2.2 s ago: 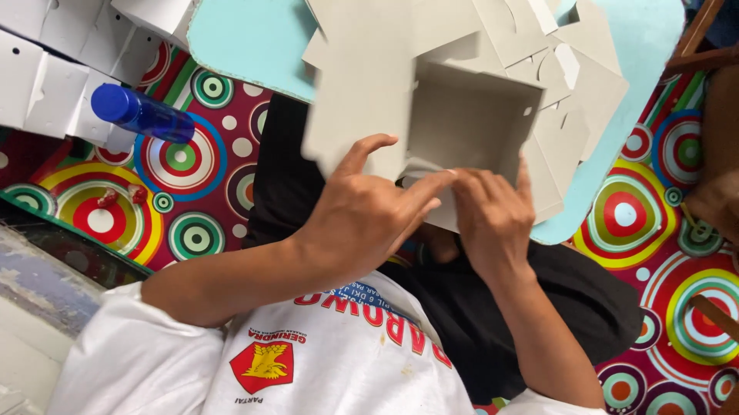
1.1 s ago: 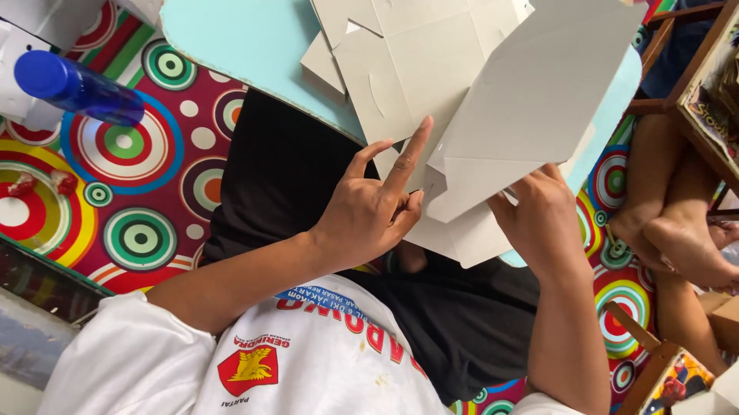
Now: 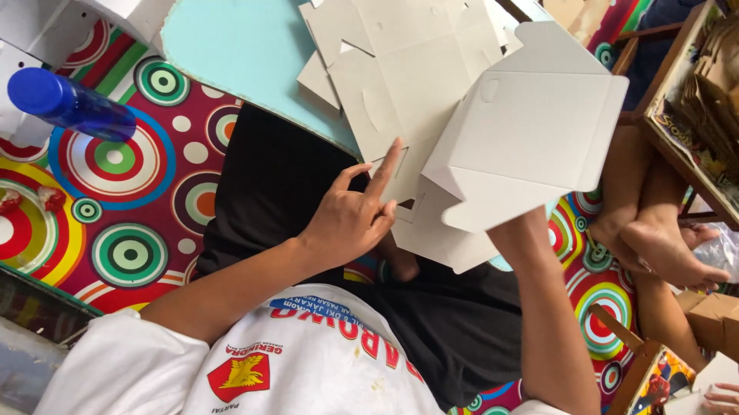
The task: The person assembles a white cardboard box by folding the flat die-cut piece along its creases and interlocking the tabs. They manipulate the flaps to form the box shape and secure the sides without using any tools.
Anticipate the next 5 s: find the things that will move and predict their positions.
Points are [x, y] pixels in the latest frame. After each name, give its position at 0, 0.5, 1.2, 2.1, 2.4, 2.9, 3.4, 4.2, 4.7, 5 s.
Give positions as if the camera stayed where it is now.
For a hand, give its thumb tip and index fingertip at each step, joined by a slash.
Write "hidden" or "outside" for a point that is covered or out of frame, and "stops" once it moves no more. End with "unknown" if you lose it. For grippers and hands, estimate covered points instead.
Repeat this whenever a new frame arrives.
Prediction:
white cardboard box: [502, 150] [494, 152] [525, 153] [482, 144] [471, 148] [465, 156] [455, 149] [450, 148] [455, 148] [464, 154]
left hand: [390, 206]/[399, 145] [383, 214]/[396, 157] [375, 226]/[374, 169] [390, 240]/[399, 190] [411, 224]/[432, 178] [416, 225]/[449, 180] [412, 218]/[446, 184] [411, 220]/[446, 185] [400, 209]/[443, 176] [408, 206]/[439, 189]
right hand: [476, 199]/[479, 206] [467, 189]/[464, 201] [443, 177]/[491, 124] [516, 199]/[519, 192] [482, 218]/[483, 216] [470, 215]/[478, 219] [461, 204]/[454, 207] [461, 202]/[471, 174] [475, 214]/[467, 191] [486, 219]/[479, 203]

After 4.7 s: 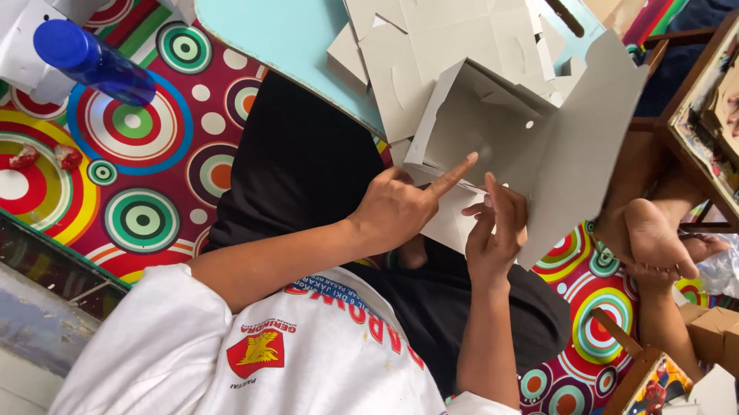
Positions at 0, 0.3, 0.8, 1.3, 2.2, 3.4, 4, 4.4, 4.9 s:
white cardboard box: [485, 133] [493, 139] [496, 139] [504, 143] [499, 152] [466, 211] [461, 242] [514, 225] [482, 205]
left hand: [422, 192]/[472, 159] [430, 190]/[464, 173] [441, 197]/[450, 191] [451, 193]/[454, 189] [442, 199]/[447, 193] [433, 193]/[441, 147] [420, 226]/[439, 166] [396, 225]/[400, 186] [382, 201]/[378, 139]
right hand: [497, 202]/[492, 177] [508, 208]/[504, 190] [511, 201]/[493, 197] [511, 202]/[503, 196] [538, 266]/[523, 253] [492, 256]/[516, 232] [487, 274]/[534, 244] [520, 273]/[593, 278] [457, 259]/[552, 256]

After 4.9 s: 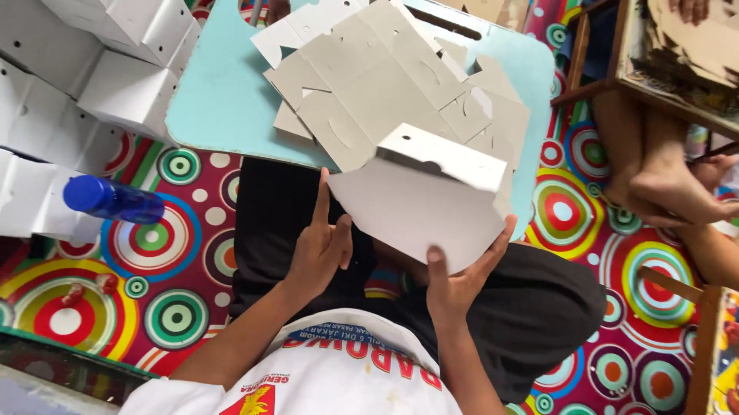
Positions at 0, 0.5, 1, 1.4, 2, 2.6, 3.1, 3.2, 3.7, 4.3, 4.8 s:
white cardboard box: [430, 196] [414, 201] [405, 204] [417, 193] [435, 196] [442, 157] [423, 142] [431, 140] [430, 118] [434, 114] [491, 201]
left hand: [341, 222]/[322, 174] [354, 223]/[358, 186] [369, 224]/[375, 216] [365, 231]/[373, 242] [375, 252]/[366, 284] [405, 238]/[393, 254] [413, 239]/[421, 191] [419, 241]/[427, 190] [405, 254]/[430, 208] [404, 261]/[435, 237] [380, 231]/[400, 220]
right hand: [424, 249]/[511, 218] [427, 262]/[466, 213] [447, 263]/[463, 215] [466, 232]/[475, 197] [473, 233]/[484, 198] [480, 165]/[505, 129] [415, 202]/[414, 154] [418, 195]/[440, 169] [435, 168]/[458, 123] [441, 145]/[493, 100] [603, 207]/[623, 188]

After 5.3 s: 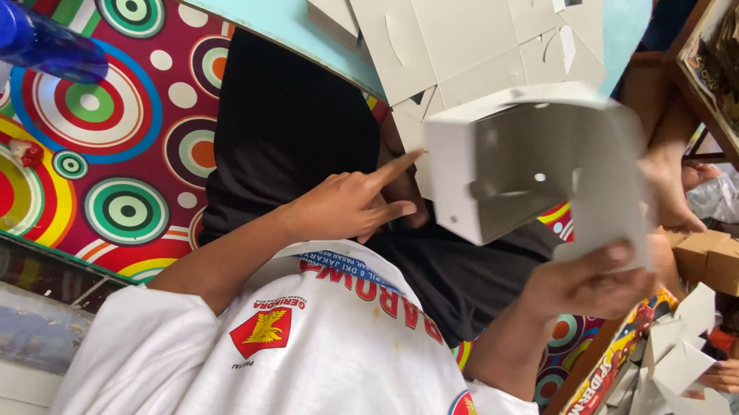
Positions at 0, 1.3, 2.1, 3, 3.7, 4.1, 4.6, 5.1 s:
white cardboard box: [520, 164] [476, 87] [539, 83] [551, 99] [553, 106] [553, 107] [547, 107] [547, 112]
left hand: [415, 208]/[423, 148] [413, 110]/outside [544, 112]/[590, 6] [549, 121]/[623, 56] [529, 108]/[597, 36] [527, 113]/[602, 16] [532, 113]/[609, 15] [528, 117]/outside
right hand: [628, 254]/[640, 262] [547, 162]/[628, 160] [513, 196]/[517, 174] [518, 154]/[532, 125] [578, 84]/[662, 54] [592, 87]/[629, 47] [533, 154]/[543, 107] [544, 204]/[541, 200]

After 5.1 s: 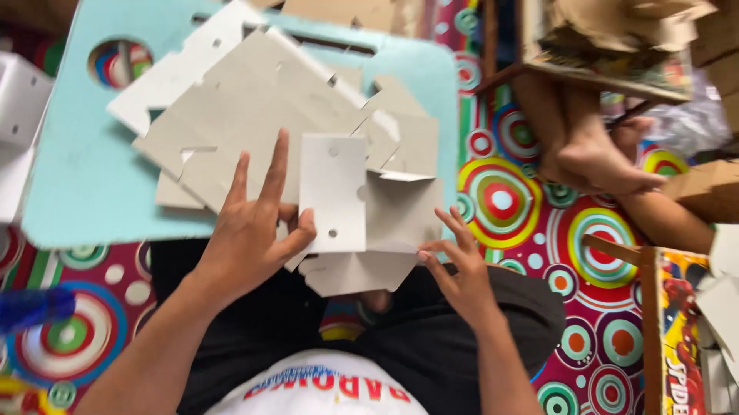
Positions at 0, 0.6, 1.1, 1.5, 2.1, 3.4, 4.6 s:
white cardboard box: [349, 196] [327, 189] [321, 186] [331, 185] [317, 201] [349, 220] [334, 259]
left hand: [310, 219]/[283, 133] [283, 222]/[232, 153] [271, 221]/[217, 151] [294, 225]/[235, 159] [284, 242]/[225, 169] [308, 256]/[253, 185] [323, 282]/[322, 270]
right hand: [424, 255]/[421, 252] [387, 243]/[396, 234] [389, 254]/[409, 253] [363, 241]/[383, 242] [439, 217]/[452, 159] [380, 166]/[335, 167] [387, 230]/[346, 249]

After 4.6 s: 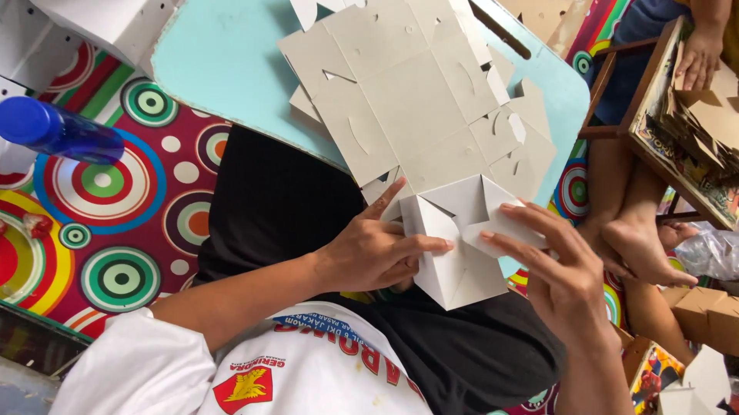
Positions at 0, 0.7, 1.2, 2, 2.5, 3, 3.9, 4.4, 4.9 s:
white cardboard box: [462, 240] [465, 246] [461, 237] [472, 232] [467, 230] [474, 227] [469, 232] [469, 232] [501, 219]
left hand: [423, 254]/[444, 245] [422, 252]/[450, 255] [419, 242]/[453, 255] [416, 243]/[455, 258] [425, 252]/[455, 263] [430, 251]/[458, 262] [427, 252]/[458, 264] [428, 256]/[455, 262] [441, 255]/[469, 246]
right hand: [543, 240]/[488, 237] [511, 261]/[480, 244] [509, 263]/[474, 247] [559, 296]/[548, 275] [524, 248]/[523, 264] [528, 235]/[517, 225] [499, 240]/[494, 224] [513, 242]/[502, 241] [519, 237]/[517, 241]

